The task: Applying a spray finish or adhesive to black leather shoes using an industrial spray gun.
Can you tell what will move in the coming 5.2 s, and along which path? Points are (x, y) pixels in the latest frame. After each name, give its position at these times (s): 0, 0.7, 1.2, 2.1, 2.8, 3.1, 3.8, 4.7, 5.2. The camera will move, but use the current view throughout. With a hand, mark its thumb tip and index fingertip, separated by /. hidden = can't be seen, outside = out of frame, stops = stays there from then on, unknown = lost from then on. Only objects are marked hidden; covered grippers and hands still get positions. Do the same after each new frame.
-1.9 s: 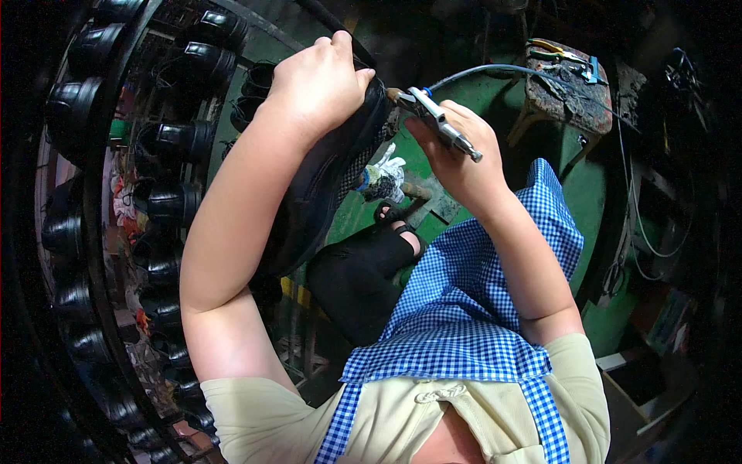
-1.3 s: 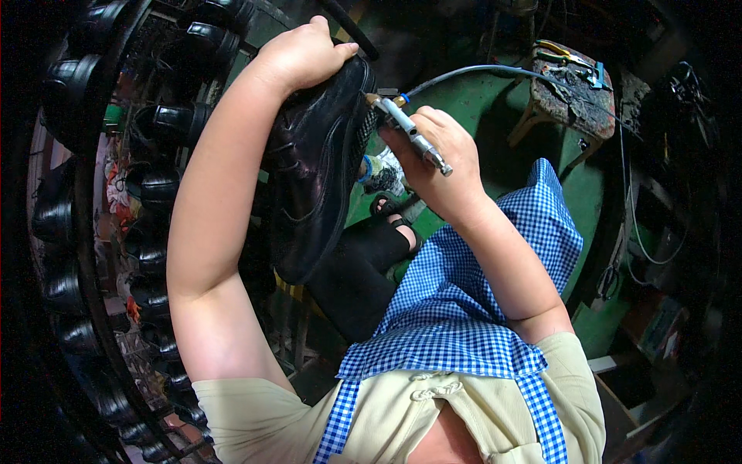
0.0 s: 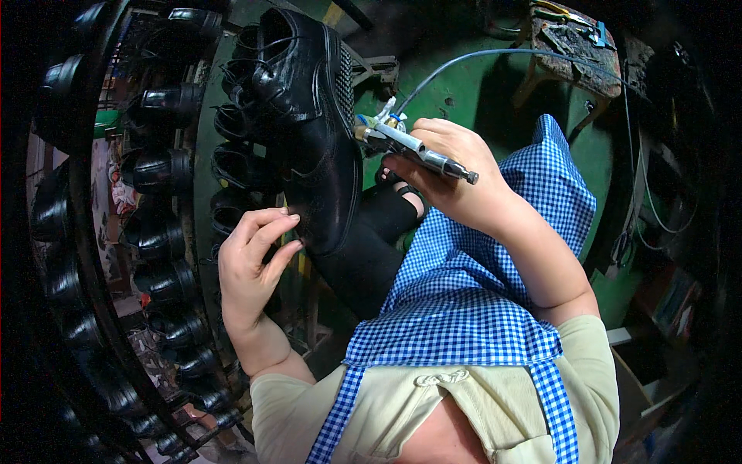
metal spray gun with air hose: (412, 147) (474, 212) (503, 195) (506, 111) (448, 51) (419, 66) (389, 117) (391, 194) (462, 127)
black leather shoe: (306, 133) (318, 134) (325, 124) (333, 88) (330, 107) (312, 108) (304, 132) (302, 131) (289, 123)
swivel platform with textured mesh pad: (343, 93) (328, 79) hidden hidden (385, 95) (349, 135) (352, 79) (349, 124) (352, 110)
left hand: (296, 245)/(293, 218) (344, 225)/(365, 171) (386, 189)/(387, 121) (417, 80)/(386, 35) (385, 20)/(343, 12) (357, 10)/(312, 8) (315, 19)/(274, 26) (289, 29)/(271, 55) (222, 33)/(229, 37)
right hand: (389, 169)/(407, 160) (451, 231)/(473, 217) (475, 214)/(494, 201) (477, 125)/(496, 120) (419, 58)/(439, 62) (394, 77)/(412, 79) (370, 125)/(394, 128) (373, 208)/(395, 199) (444, 142)/(451, 127)

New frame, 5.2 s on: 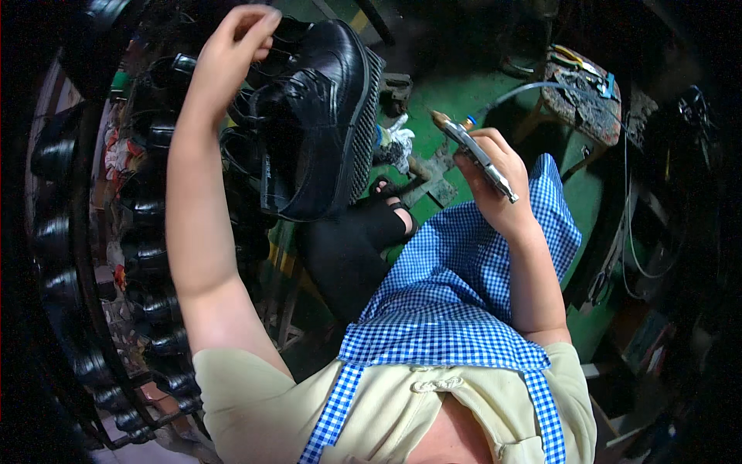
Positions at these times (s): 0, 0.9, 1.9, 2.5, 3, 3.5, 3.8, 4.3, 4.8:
metal spray gun with air hose: (473, 152) (522, 98) (518, 92) (469, 110) (431, 143) (428, 175) (470, 161) (444, 145) (437, 144)
black leather shoe: (313, 118) (262, 344) (222, 316) hidden hidden hidden hidden hidden hidden
black leather shoe: hidden (214, 300) (214, 300) (243, 350) (330, 110) (337, 102) (339, 107) stops
left hand: (273, 14)/(274, 21) (265, 362)/(252, 354) (250, 286)/(227, 284) (225, 360)/(216, 351) (343, 178)/(325, 164) (337, 213)/(350, 175) (317, 216)/(351, 189) stops
right hand: (455, 163)/(463, 151) (518, 116)/(514, 109) (511, 96)/(503, 91) (451, 109)/(449, 106) (405, 154)/(414, 142) (422, 186)/(428, 172) (449, 174)/(458, 169) (421, 156)/(433, 162) (410, 157)/(422, 161)

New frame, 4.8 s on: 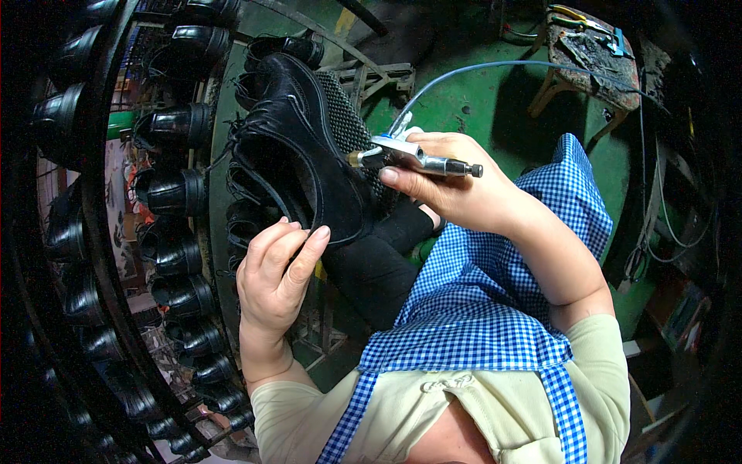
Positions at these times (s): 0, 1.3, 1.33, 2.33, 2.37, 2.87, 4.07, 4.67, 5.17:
metal spray gun with air hose: (413, 158) (467, 224) (467, 224) (466, 112) (461, 105) (410, 104) (425, 175) (450, 194) (493, 232)
black leather shoe: (301, 151) (313, 163) (314, 162) (333, 160) (329, 161) (319, 165) (323, 154) (327, 172) (338, 175)
left hand: (311, 253)/(328, 229) (327, 234)/(346, 206) (330, 233)/(349, 202) (363, 72)/(329, 53) (359, 66)/(324, 48) (319, 46)/(282, 48) (272, 237)/(269, 215) (313, 266)/(321, 249) (345, 257)/(364, 221)
right hand: (383, 182)/(403, 178) (437, 249)/(464, 241) (439, 250)/(465, 241) (430, 131)/(449, 129) (425, 124)/(444, 122) (381, 122)/(401, 121) (401, 196)/(413, 184) (423, 215)/(445, 207) (468, 254)/(490, 243)

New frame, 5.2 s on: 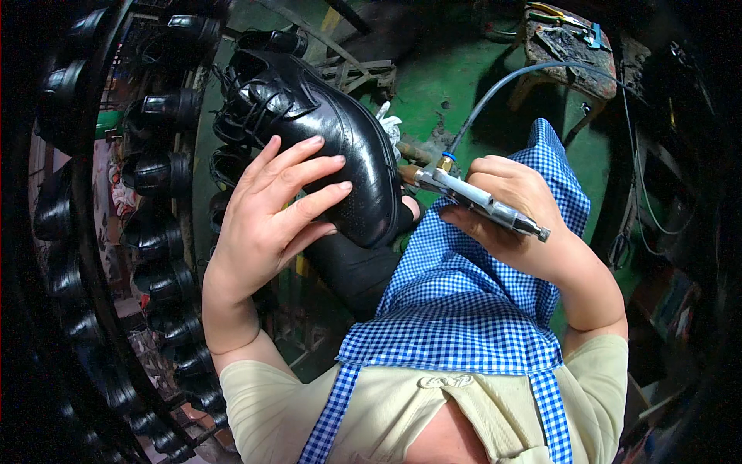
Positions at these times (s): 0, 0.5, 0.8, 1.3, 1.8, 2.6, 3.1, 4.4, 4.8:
metal spray gun with air hose: (473, 198) (510, 198) (518, 175) (490, 82) (404, 62) (367, 113) (362, 143) (434, 131) (463, 136)
black leather shoe: (319, 145) (334, 131) (334, 111) (335, 90) (298, 111) (283, 132) (282, 132) (270, 129) (286, 129)
swivel platform with textured mesh pad: hidden hidden hidden (375, 115) (329, 144) (335, 143) (336, 142) (325, 132) (332, 135)
left hand: (323, 229)/(344, 187) (367, 191)/(385, 125) (382, 149)/(383, 86) (384, 58)/(352, 30) (343, 21)/(307, 13) (305, 26)/(270, 40) (295, 30)/(267, 40) (220, 51)/(260, 51) (286, 214)/(272, 200)
right hand: (449, 221)/(471, 209) (480, 221)/(498, 207) (481, 194)/(506, 183) (454, 94)/(470, 88) (376, 73)/(397, 75) (344, 125)/(365, 123) (341, 155)/(367, 151) (413, 152)/(417, 133) (447, 150)/(455, 142)

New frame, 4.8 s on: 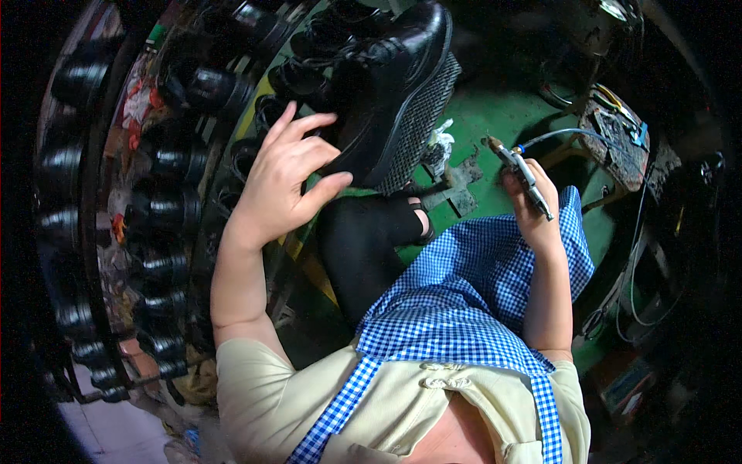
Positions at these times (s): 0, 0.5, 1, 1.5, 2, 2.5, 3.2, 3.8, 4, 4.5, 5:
metal spray gun with air hose: (518, 175) (540, 182) (543, 186) (508, 176) (492, 169) (474, 169) (469, 171) (490, 160) (499, 158) (534, 145) (536, 141)
black leather shoe: (383, 99) (412, 111) (407, 103) (382, 134) (386, 154) (385, 153) (386, 155) (385, 154) (362, 160) (285, 296) (249, 270)
swivel platform with textured mesh pad: (420, 125) (466, 133) (452, 109) (438, 87) (435, 103) stops
left hand: (347, 180)/(333, 160) (419, 178)/(412, 130) (416, 103)/(400, 80) (375, 98)/(337, 97) (389, 108)/(358, 106) (386, 110)/(356, 107) (385, 107)/(355, 105) (380, 112)/(355, 113) (352, 130)/(327, 133) (284, 319)/(271, 319) (239, 320)/(244, 306)
right hand: (501, 182)/(509, 178) (524, 191)/(529, 188) (528, 192)/(535, 191) (489, 180)/(498, 174) (473, 179)/(478, 176) (457, 176)/(463, 172) (450, 178)/(457, 174) (468, 166)/(472, 161) (483, 163)/(483, 156) (524, 145)/(510, 141) (529, 143)/(521, 137)

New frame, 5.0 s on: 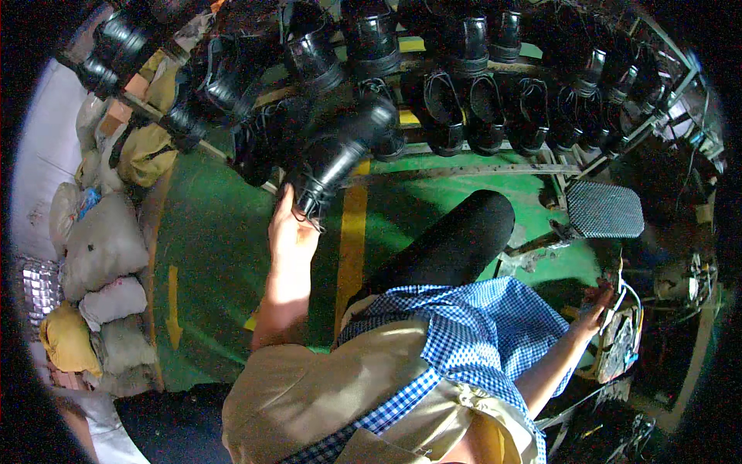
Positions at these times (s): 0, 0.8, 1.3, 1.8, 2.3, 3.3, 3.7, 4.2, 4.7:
metal spray gun with air hose: (612, 296) (611, 300) (618, 294) (618, 292) (611, 284) (581, 294) (606, 321) (605, 316) (603, 314)
black leather shoe: (339, 151) (326, 133) (314, 129) hidden hidden hidden hidden hidden hidden
black leather shoe: (383, 122) (383, 122) (383, 122) (361, 147) (654, 297) (669, 280) (663, 288) stops
left hand: (280, 185)/(296, 177) (302, 130)/(306, 125) (390, 148)/(372, 121) (316, 145)/(307, 117) (567, 270)/(543, 205) (564, 255)/(607, 274) (559, 261)/(601, 284) (556, 264)/(597, 287) (560, 267)/(595, 289)
right hand: (609, 294)/(606, 282) (608, 297)/(600, 287) (616, 288)/(609, 274) (614, 282)/(620, 267) (600, 276)/(613, 262) (576, 289)/(575, 289) (600, 318)/(594, 316) (600, 311)/(595, 315) (597, 308)/(595, 310)

